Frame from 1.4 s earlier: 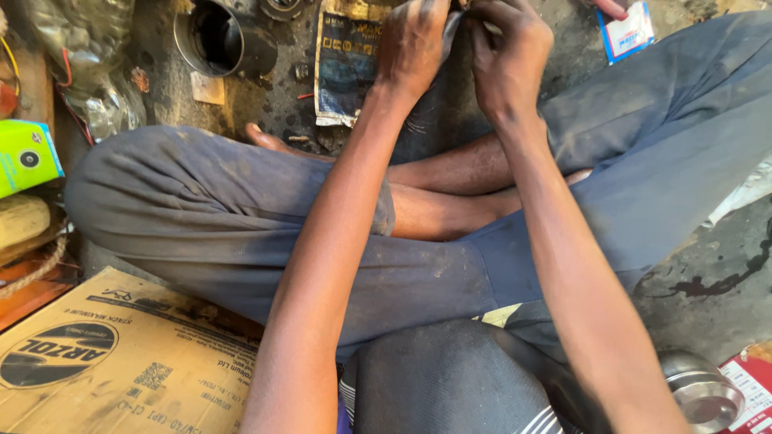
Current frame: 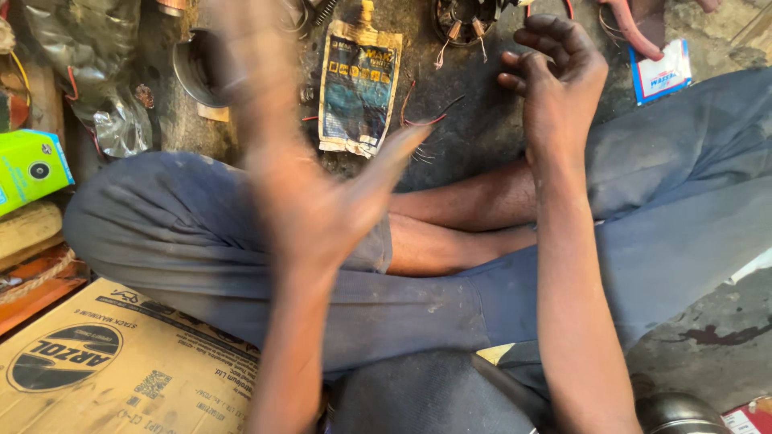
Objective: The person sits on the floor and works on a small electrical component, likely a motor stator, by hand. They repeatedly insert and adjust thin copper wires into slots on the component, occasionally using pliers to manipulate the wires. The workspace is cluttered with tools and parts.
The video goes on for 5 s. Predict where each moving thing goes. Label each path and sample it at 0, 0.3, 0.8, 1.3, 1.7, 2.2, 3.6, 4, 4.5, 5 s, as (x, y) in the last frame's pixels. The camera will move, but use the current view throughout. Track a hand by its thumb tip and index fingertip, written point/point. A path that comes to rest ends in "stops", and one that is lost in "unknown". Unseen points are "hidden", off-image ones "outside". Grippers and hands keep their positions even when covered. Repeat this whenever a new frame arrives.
small round motor stator with copper wire leads: (467, 16) (467, 16) (467, 16) outside outside stops
left hand: (395, 126)/(264, 34) (116, 285)/(79, 102) (478, 19)/outside (505, 27)/outside (503, 21)/outside outside (482, 13)/outside (486, 12)/outside (492, 12)/outside (501, 13)/outside
right hand: (532, 56)/(532, 24) (522, 50)/(536, 11) (507, 36)/(521, 6) (513, 27)/(517, 9) (513, 31)/(514, 16) (504, 3)/(496, 24) outside/(478, 13) (502, 26)/(510, 5) (508, 36)/(509, 29) (511, 44)/(504, 38)

